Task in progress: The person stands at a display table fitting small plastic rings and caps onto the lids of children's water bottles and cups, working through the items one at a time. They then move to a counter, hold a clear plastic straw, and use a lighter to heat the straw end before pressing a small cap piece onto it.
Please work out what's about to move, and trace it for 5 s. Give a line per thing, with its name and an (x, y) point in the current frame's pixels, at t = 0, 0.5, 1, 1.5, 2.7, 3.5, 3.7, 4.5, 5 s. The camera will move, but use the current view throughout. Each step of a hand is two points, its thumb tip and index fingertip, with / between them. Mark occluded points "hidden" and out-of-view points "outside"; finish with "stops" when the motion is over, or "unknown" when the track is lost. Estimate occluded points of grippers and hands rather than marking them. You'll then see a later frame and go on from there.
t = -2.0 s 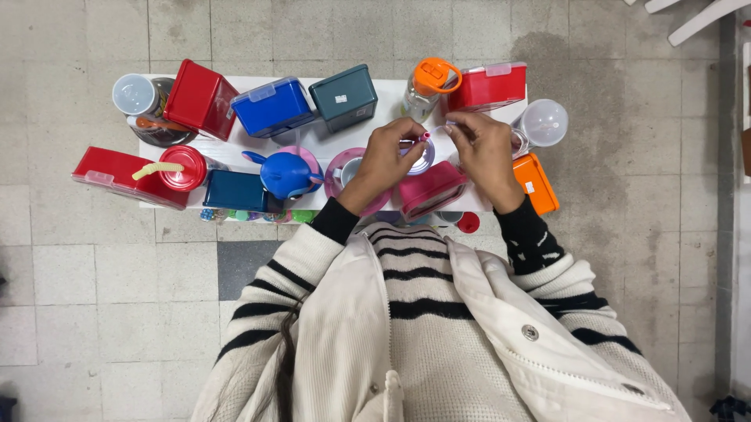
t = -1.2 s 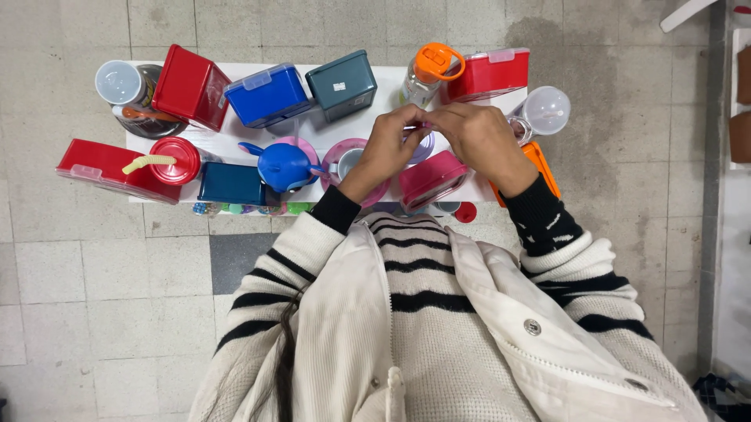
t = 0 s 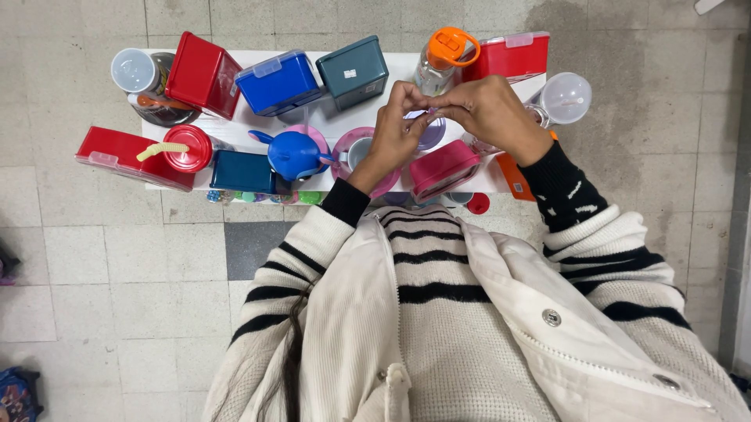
small lilac straw cap with ring: (431, 109) (437, 109) (434, 112) (433, 109) (448, 97) (445, 96) (444, 96) (439, 95) (438, 93)
left hand: (428, 114)/(419, 96) (433, 117)/(420, 104) (430, 117)/(418, 103) (431, 115)/(417, 103) (442, 114)/(441, 98) (438, 112)/(440, 99) (438, 109)/(438, 97) stops
right hand: (438, 116)/(430, 99) (443, 116)/(434, 101) (443, 120)/(434, 105) (442, 117)/(431, 101) (453, 104)/(449, 86) (450, 99)/(450, 87) (447, 97)/(442, 84) stops

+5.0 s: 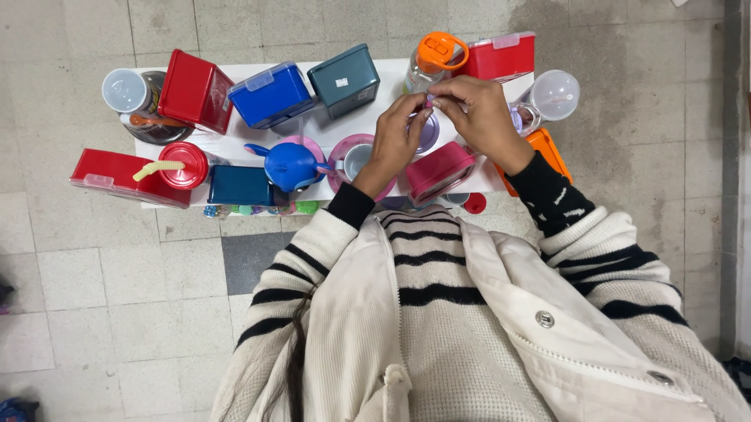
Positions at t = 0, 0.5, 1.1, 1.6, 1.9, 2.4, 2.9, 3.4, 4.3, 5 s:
small lilac straw cap with ring: (429, 98) (432, 106) (454, 96) (451, 99) (451, 107) (477, 109) (471, 162) (475, 181) (458, 180) (444, 189)
left hand: (427, 111)/(429, 97) (431, 123)/(423, 104) (432, 122)/(427, 109) (428, 121)/(425, 109) (428, 125)/(427, 111) (438, 128)/(427, 98) (452, 148)/(451, 125) (447, 183)/(454, 173) (454, 185)/(463, 178) (457, 196)/(456, 189)
right hand: (437, 105)/(433, 88) (431, 117)/(432, 93) (451, 99)/(453, 90) (428, 118)/(459, 55) (434, 119)/(447, 63) (446, 126)/(447, 70) (450, 152)/(448, 111) (467, 189)/(481, 156) (465, 203)/(485, 187) (461, 202)/(473, 187)

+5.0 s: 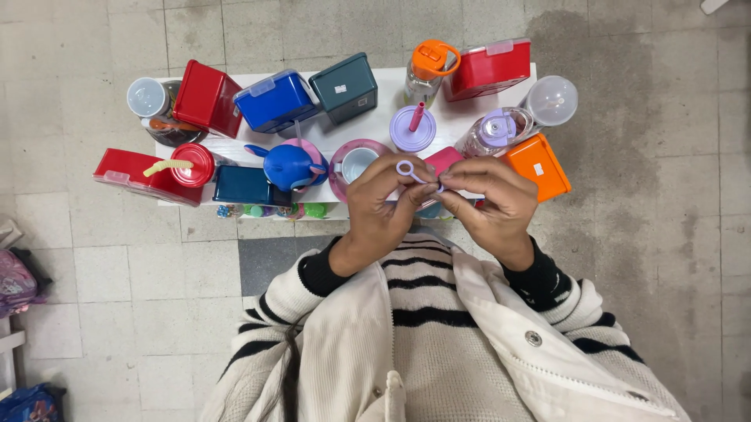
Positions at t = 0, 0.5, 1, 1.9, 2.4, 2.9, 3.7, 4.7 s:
small lilac straw cap with ring: (419, 178) (412, 189) (425, 169) (406, 155) (411, 161) (419, 174) (264, 286) outside
left hand: (431, 184)/(429, 177) (433, 198)/(427, 193) (424, 173)/(425, 167) (417, 172)/(416, 170) (423, 176)/(419, 176) (423, 179)/(421, 181) (249, 316)/(248, 306) outside
right hand: (438, 193)/(448, 177) (450, 188)/(463, 172) (453, 198)/(469, 177) (427, 181)/(430, 175) (440, 185)/(446, 181) (448, 186)/(448, 192) (299, 264)/(295, 261) outside

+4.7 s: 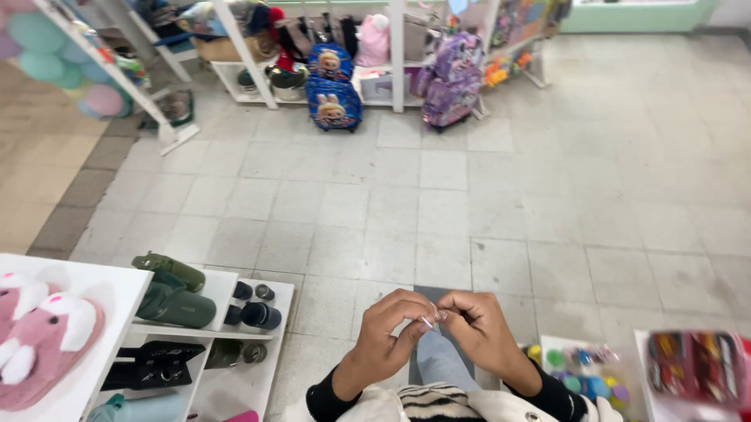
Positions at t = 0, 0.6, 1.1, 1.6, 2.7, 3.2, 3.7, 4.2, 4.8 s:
small lilac straw cap with ring: (428, 321) (342, 154) (182, 76) (89, 51) outside outside outside outside outside
left hand: (431, 322)/(431, 319) (344, 129)/(337, 144) (182, 55)/(208, 74) (85, 44)/(95, 40) outside outside outside outside outside
right hand: (441, 312)/(437, 319) (353, 147)/(350, 150) (229, 70)/(233, 73) (160, 82)/(159, 86) outside outside outside outside outside

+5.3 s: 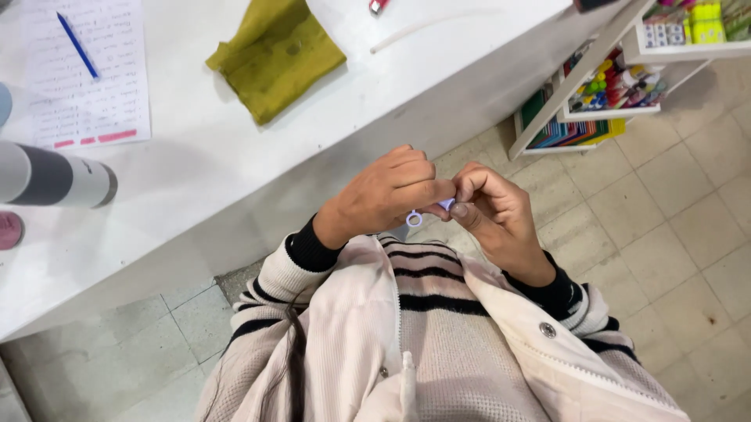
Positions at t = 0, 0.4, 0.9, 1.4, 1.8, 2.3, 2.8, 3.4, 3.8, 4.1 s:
small lilac straw cap with ring: (428, 212) (428, 87) (440, 44) (416, 104) (407, 119) (404, 106) (386, 98) (405, 106) (398, 112) (382, 112)
left hand: (445, 220)/(449, 198) (446, 97)/(450, 68) (451, 46)/(440, 23) (400, 82)/(397, 83) (389, 104)/(389, 103) (389, 92)/(386, 93) (393, 88)/(379, 73) (395, 97)/(388, 97) (404, 103)/(394, 95) (402, 98)/(390, 94)
right hand: (452, 209)/(462, 206) (496, 30)/(499, 37) (464, 18)/(455, 13) (410, 64)/(399, 64) (399, 84)/(390, 84) (391, 72)/(384, 69) (399, 58)/(388, 58) (399, 80)/(389, 81) (409, 82)/(400, 81) (411, 58)/(402, 64)

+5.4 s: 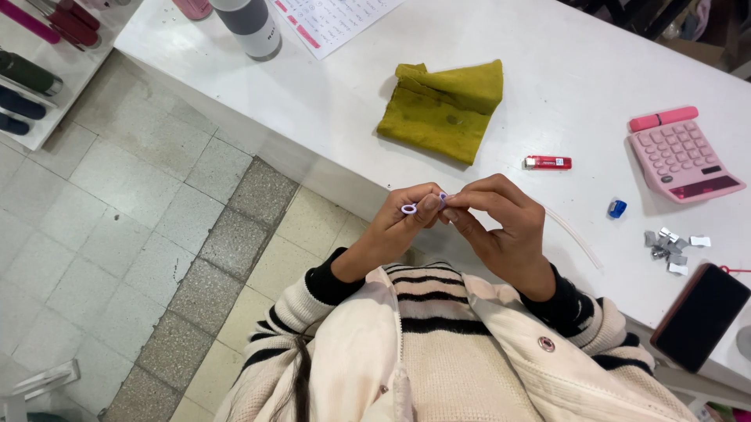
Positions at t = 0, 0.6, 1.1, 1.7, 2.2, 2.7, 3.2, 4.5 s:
small lilac straw cap with ring: (422, 204) (448, 185) (467, 164) stops
clear plastic straw: (563, 226) (540, 193) (570, 215) (568, 228) (568, 226) (507, 201) (506, 194) (525, 208)
left hand: (435, 198)/(448, 221) (456, 186)/(445, 185) (463, 183)/(465, 156) (447, 181)/(447, 164) (449, 175)/(448, 160) (475, 186)/(477, 174) (470, 192)/(468, 190) (511, 222)/(516, 215)
right hand: (450, 210)/(454, 197) (528, 204)/(534, 193) (516, 195)/(522, 192) (513, 202)/(515, 198) (511, 200)/(513, 206) (507, 202)/(496, 211) (505, 202)/(487, 209) (504, 238)/(496, 234)

